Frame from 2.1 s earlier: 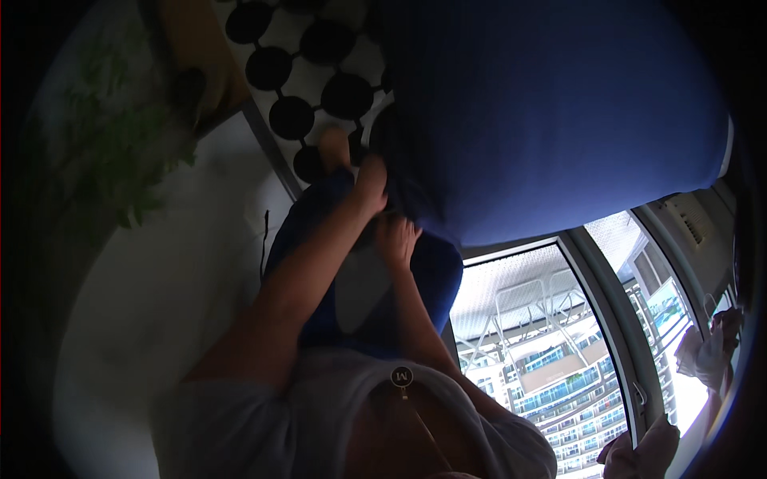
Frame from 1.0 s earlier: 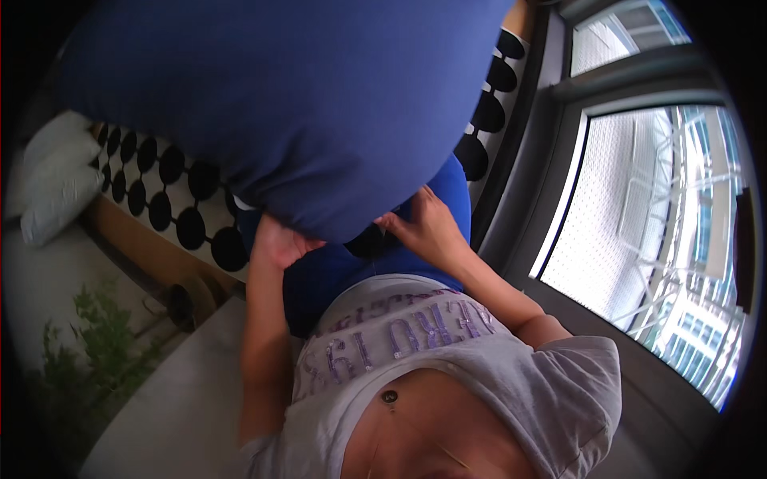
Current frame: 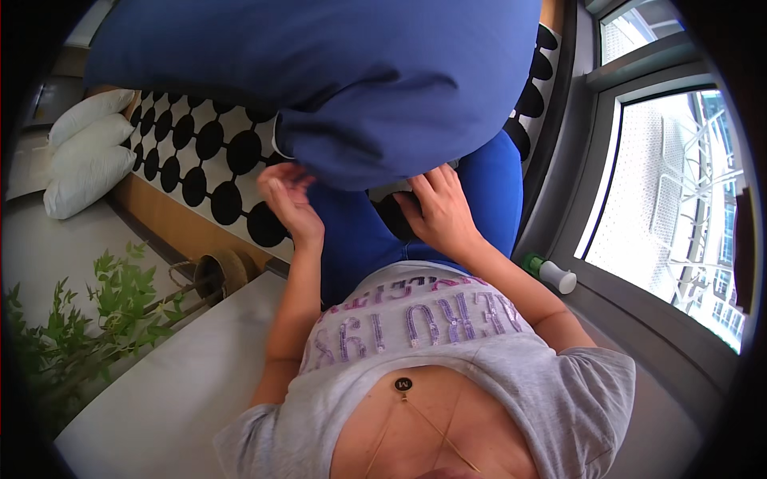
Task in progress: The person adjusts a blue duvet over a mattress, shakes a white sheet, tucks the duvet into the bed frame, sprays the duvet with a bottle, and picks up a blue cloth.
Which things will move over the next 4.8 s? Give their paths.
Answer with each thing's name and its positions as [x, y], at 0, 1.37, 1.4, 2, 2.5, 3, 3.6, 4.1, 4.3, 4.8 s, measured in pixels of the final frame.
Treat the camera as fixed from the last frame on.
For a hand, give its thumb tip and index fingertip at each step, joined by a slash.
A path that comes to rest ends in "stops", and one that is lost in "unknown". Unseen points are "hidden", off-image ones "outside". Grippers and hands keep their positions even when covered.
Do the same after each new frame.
blue duvet: [336, 60] [353, 34] [350, 28] [343, 24] [353, 29] [355, 39] [329, 14] outside outside outside
left hand: [287, 173]/[282, 161] [370, 133]/[379, 127] [373, 141]/[382, 133] [329, 124]/[340, 107] [327, 114]/[338, 103] [310, 103]/[314, 96] [299, 106]/[306, 90] [297, 135]/[308, 110] [334, 120]/[338, 102] [356, 132]/[350, 124]
right hand: [406, 200]/[405, 170] [399, 141]/[400, 127] [403, 142]/[403, 125] [361, 158]/[363, 128] [366, 145]/[357, 106] [326, 141]/[336, 104] [323, 118]/[327, 107] [372, 186]/[369, 153] [396, 163]/[398, 131] [406, 153]/[424, 145]

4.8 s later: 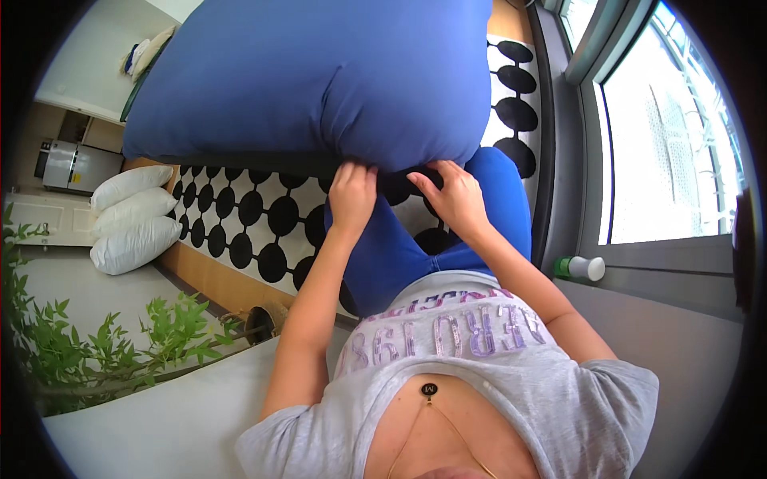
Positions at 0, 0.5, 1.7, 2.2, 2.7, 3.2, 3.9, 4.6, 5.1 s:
blue duvet: [330, 60] [345, 54] [336, 26] stops
green spray bottle with white top: [579, 268] [579, 268] [579, 268] [579, 268] [579, 268] [586, 244] hidden hidden outside
left hand: [375, 172]/[368, 165] [383, 178]/[376, 174] [364, 171]/[358, 142] [305, 41]/[298, 23] [269, 82]/[278, 88] [335, 64]/[322, 44] [373, 71]/[359, 50] outside outside
right hand: [415, 178]/[430, 170] [472, 179]/[472, 174] [503, 38]/[496, 29] [374, 197]/[353, 178] [582, 266]/[608, 249] [588, 275]/[597, 267] outside unknown

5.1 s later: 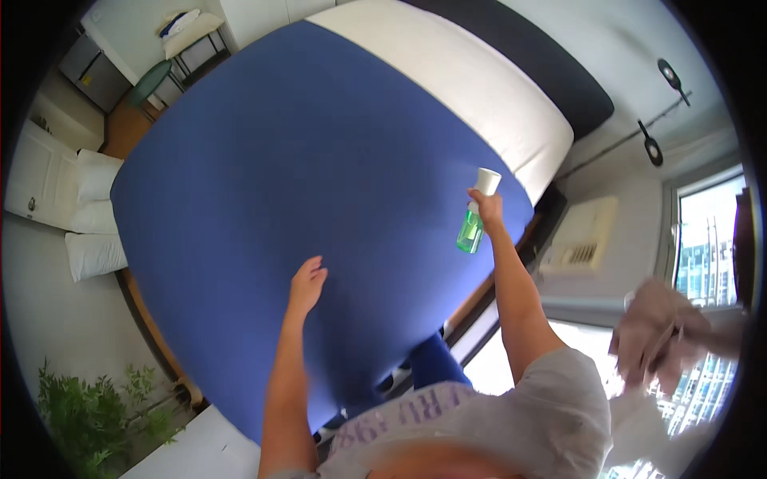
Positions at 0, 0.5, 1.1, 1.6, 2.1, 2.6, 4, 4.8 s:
green spray bottle with white top: [477, 212] [524, 116] [508, 115] [482, 115] [414, 189] [296, 363] [491, 149] [368, 258]
left hand: [327, 266]/[322, 253] [345, 140]/[343, 130] [328, 155]/[326, 157] [349, 150]/[348, 155] [342, 440]/[340, 440] [341, 456]/[343, 454] [349, 140]/[346, 143] outside
right hand: [472, 189]/[476, 188] [523, 99]/[526, 101] [506, 99]/[511, 102] [482, 99]/[485, 102] [401, 171]/[401, 166] [298, 344]/[295, 323] [492, 168]/[497, 165] [351, 248]/[350, 226]

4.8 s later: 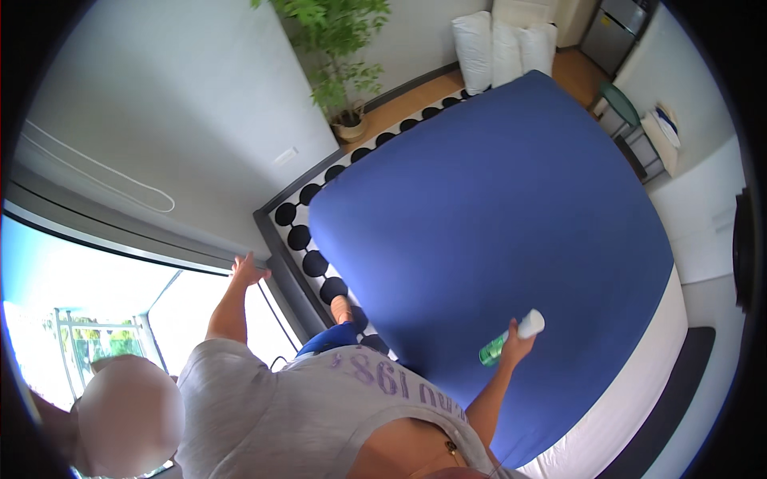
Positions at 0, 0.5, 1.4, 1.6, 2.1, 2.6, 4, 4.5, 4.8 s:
green spray bottle with white top: [511, 339] [384, 224] [308, 42] [290, 70] [413, 59] [470, 123] [563, 83] [582, 83] [627, 80]
left hand: [258, 262]/[248, 263] [180, 143]/[213, 126] [176, 18]/[174, 21] [246, 24]/[249, 26] outside outside [532, 19]/[534, 21] [574, 64]/[576, 68] [604, 94]/[609, 100]
right hand: [509, 321]/[524, 320] [419, 223]/[440, 221] [325, 54]/[334, 53] [306, 92]/[319, 88] [421, 86]/[436, 92] [487, 161]/[490, 178] [566, 117]/[560, 123] [579, 114]/[579, 122] [618, 104]/[625, 113]

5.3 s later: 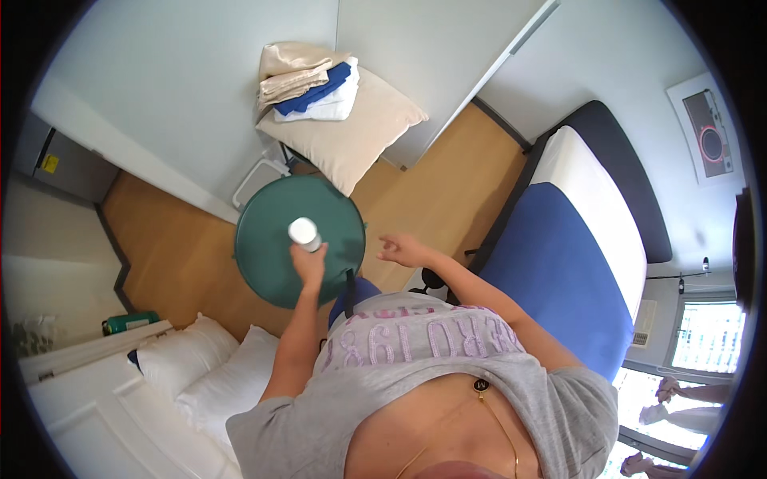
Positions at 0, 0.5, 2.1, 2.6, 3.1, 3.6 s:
green spray bottle with white top: [307, 238] [276, 233] stops
bundle of folded blue and beige cloths: [304, 87] [304, 87] [304, 87] [296, 87] [314, 157] [566, 317]
left hand: [325, 246]/[305, 239] [298, 245]/[282, 244] [345, 324]/[339, 326] [371, 248]/[361, 253] [393, 222]/[369, 248] [570, 311]/[583, 322]
right hand: [379, 259]/[380, 237] [419, 225]/[423, 217] [344, 32]/outside [318, 86]/[297, 69] [333, 120]/[308, 135] [563, 305]/[561, 327]

